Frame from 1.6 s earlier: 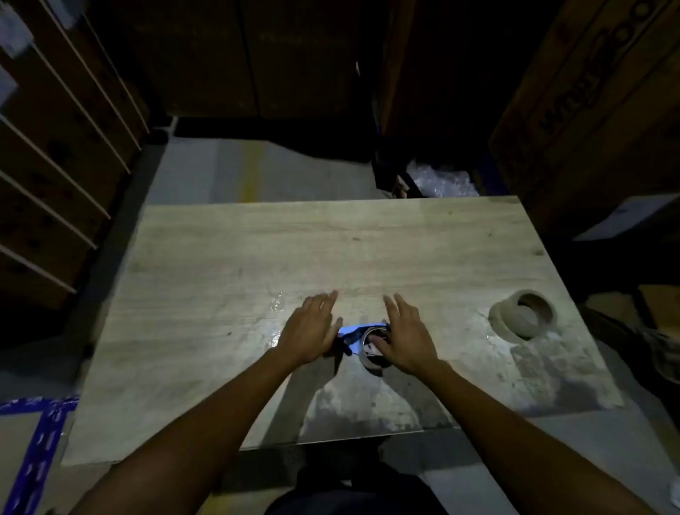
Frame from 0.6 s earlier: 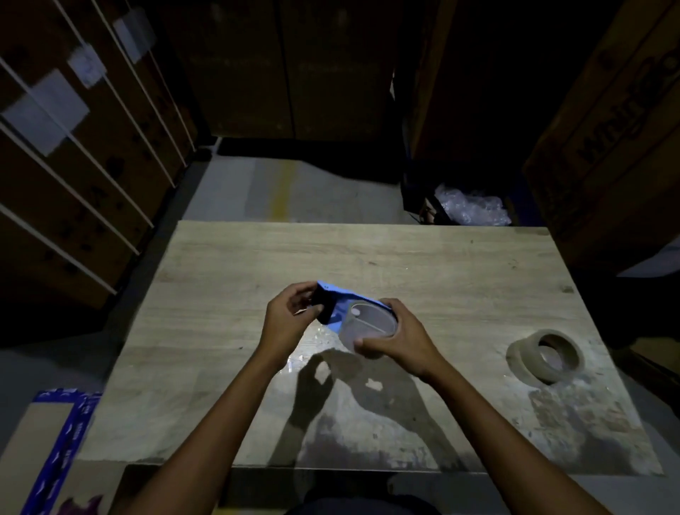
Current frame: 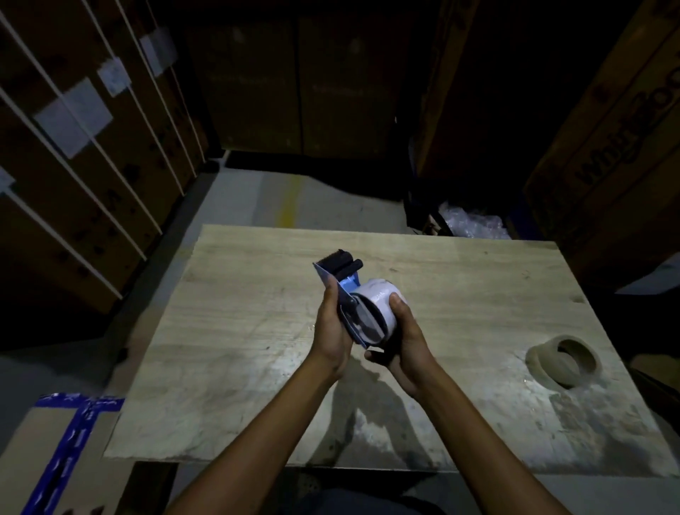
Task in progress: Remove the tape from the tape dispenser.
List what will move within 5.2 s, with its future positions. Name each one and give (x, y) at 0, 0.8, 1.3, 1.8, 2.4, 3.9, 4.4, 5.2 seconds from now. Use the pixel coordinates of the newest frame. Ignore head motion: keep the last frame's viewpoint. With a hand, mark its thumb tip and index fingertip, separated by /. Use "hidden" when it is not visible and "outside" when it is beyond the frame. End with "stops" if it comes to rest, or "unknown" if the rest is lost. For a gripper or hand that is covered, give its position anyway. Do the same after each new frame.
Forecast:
blue tape dispenser: (346, 292) (358, 272) (358, 261) (352, 261) (356, 264) (387, 249) (378, 253) (369, 248)
empty cardboard tape core: (377, 308) (387, 298) (375, 294) (360, 298) (363, 303) (397, 293) (379, 298) (374, 286)
left hand: (337, 278)/(361, 281) (351, 268)/(361, 273) (365, 268)/(377, 274) (354, 283)/(372, 276) (358, 267)/(374, 283) (378, 260)/(388, 273) (385, 281)/(387, 278) (332, 242)/(377, 266)
right hand: (383, 296)/(361, 305) (370, 304)/(384, 293) (351, 319)/(373, 291) (391, 282)/(396, 267) (399, 282)/(383, 273) (430, 282)/(414, 274) (418, 278)/(406, 266) (419, 254)/(399, 258)

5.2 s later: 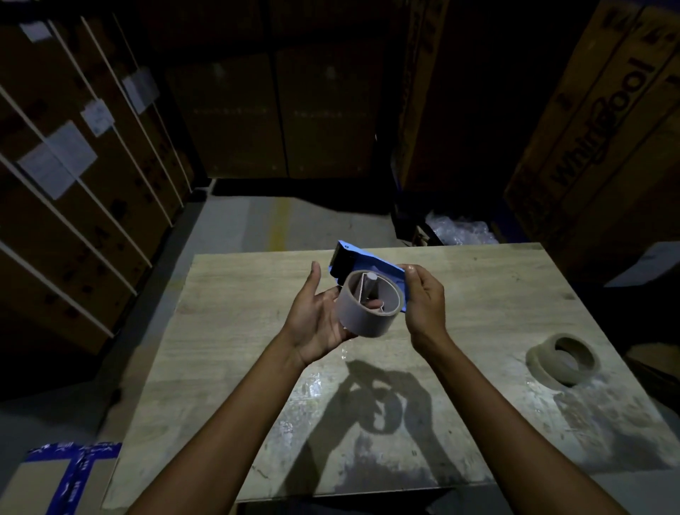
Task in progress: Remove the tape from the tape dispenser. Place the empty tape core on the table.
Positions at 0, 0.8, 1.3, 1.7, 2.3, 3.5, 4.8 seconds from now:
blue tape dispenser: (361, 265) (337, 275) (333, 296) (341, 301) (340, 324) (343, 355) (343, 355)
empty cardboard tape core: (370, 303) (354, 305) (349, 321) (361, 325) (364, 349) (409, 325) (485, 301)
left hand: (324, 263)/(371, 282) (341, 282)/(355, 288) (333, 286)/(355, 303) (333, 290)/(361, 304) (348, 332)/(361, 338) (393, 305)/(395, 317) (474, 294)/(470, 289)
right hand: (410, 267)/(391, 272) (342, 299)/(362, 277) (333, 345)/(354, 299) (335, 336)/(367, 303) (343, 366)/(378, 331) (390, 340)/(424, 302) (482, 318)/(504, 289)

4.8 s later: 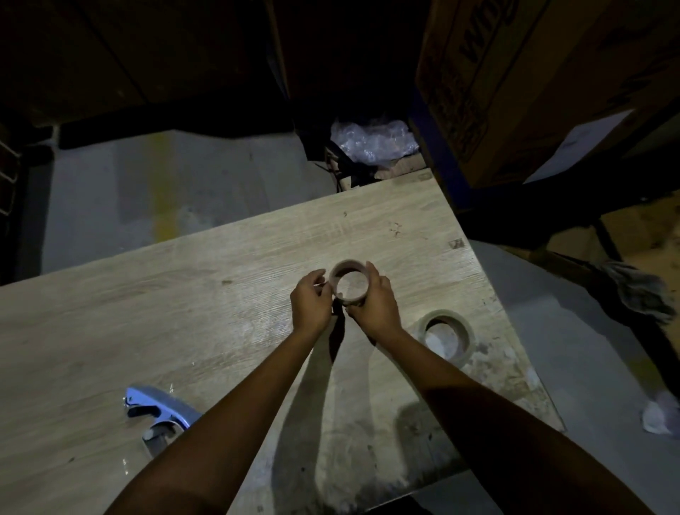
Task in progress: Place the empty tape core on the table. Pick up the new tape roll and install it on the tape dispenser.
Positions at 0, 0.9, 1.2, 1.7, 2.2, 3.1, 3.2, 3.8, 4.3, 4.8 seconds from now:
blue tape dispenser: (161, 412) (161, 412) (161, 412) (161, 412) (161, 412) (163, 411) (161, 412) (83, 425) (56, 413) (40, 385)
full roll of clear tape: (445, 337) (442, 337) (408, 334) (270, 380) (202, 436) (195, 457) stops
left hand: (328, 282)/(326, 272) (414, 338)/(418, 329) (378, 342)/(383, 325) (247, 396)/(247, 374) (185, 450)/(185, 424) (146, 435)/(154, 435) (147, 438)/(150, 442) (44, 450)/(76, 419) (13, 438)/(17, 425) outside/(4, 397)
right hand: (345, 307)/(370, 261) (452, 346)/(462, 315) (423, 342)/(430, 312) (296, 382)/(293, 344) (240, 426)/(237, 387) (176, 436)/(178, 421) (176, 430)/(179, 423) (97, 435)/(87, 434) (73, 419)/(97, 403) (54, 403)/(97, 372)

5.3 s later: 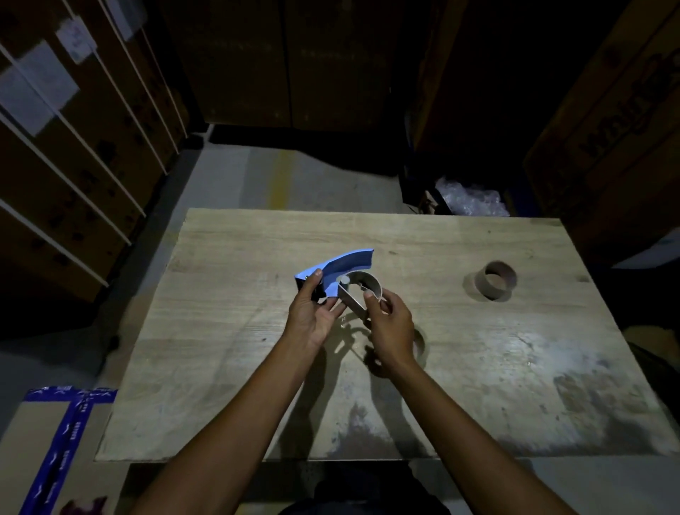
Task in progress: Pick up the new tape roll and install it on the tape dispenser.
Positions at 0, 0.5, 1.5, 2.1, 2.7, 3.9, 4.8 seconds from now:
blue tape dispenser: (340, 276) (335, 303) (335, 300) (335, 299) (333, 292) (362, 358) (369, 360)
full roll of clear tape: (416, 346) (404, 344) (403, 320) (395, 315) (365, 299) (369, 330) (374, 327)
left hand: (328, 274)/(328, 274) (326, 298)/(327, 300) (324, 295)/(326, 298) (323, 295)/(325, 303) (332, 289)/(329, 293) (362, 330)/(359, 315) (369, 327)/(363, 304)
right hand: (369, 293)/(375, 289) (408, 351)/(416, 345) (398, 323)/(397, 308) (397, 309)/(398, 301) (359, 316)/(361, 286) (369, 318)/(373, 320) (377, 305)/(382, 320)

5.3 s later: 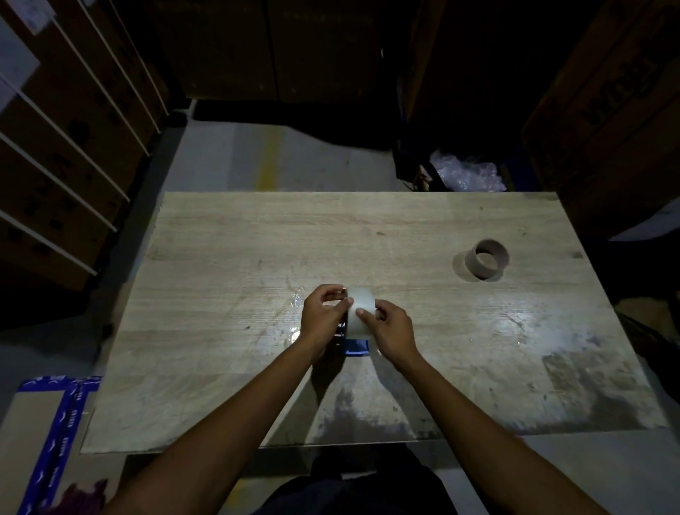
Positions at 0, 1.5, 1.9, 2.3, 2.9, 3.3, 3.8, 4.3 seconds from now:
left hand: (350, 300)/(345, 288) (346, 306)/(345, 286) (351, 312)/(350, 290) (349, 314)/(351, 294) (350, 333)/(350, 327) (346, 315)/(340, 290) (344, 326)/(345, 289) (344, 321)/(347, 292)
right hand: (359, 309)/(364, 304) (361, 304)/(374, 285) (361, 318)/(363, 299) (361, 313)/(362, 304) (363, 340)/(364, 331) (355, 317)/(382, 292) (368, 292)/(367, 312) (364, 318)/(378, 291)

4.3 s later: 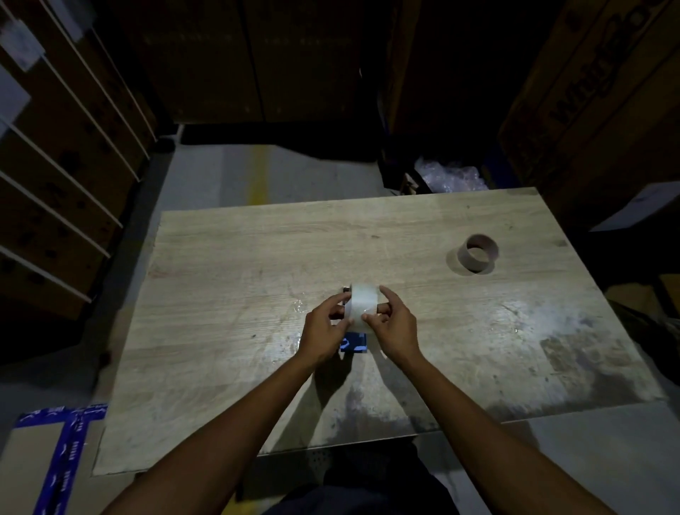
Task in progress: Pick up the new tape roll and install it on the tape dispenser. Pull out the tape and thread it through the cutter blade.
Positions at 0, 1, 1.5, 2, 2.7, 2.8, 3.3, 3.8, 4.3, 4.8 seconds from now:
blue tape dispenser: (354, 341) (352, 341) (349, 341) (350, 337) (353, 269) (354, 263) (340, 260) (346, 261) (359, 251) (370, 279)
full roll of clear tape: (363, 307) (363, 305) (361, 305) (358, 307) (364, 294) (366, 290) (371, 273) (375, 271) (387, 265) (397, 279)
left hand: (348, 320)/(349, 292) (354, 322)/(353, 312) (356, 306)/(352, 305) (338, 283)/(340, 288) (355, 286)/(363, 287) (355, 281)/(361, 281) (354, 277)/(338, 265) (358, 280)/(335, 261) (368, 272)/(358, 253) (383, 300)/(370, 263)
right hand: (367, 315)/(379, 289) (368, 307)/(369, 303) (366, 307)/(368, 303) (364, 298)/(365, 297) (371, 289)/(372, 289) (374, 288)/(376, 285) (391, 279)/(392, 290) (396, 287)/(395, 288) (406, 274)/(405, 278) (415, 278)/(414, 280)

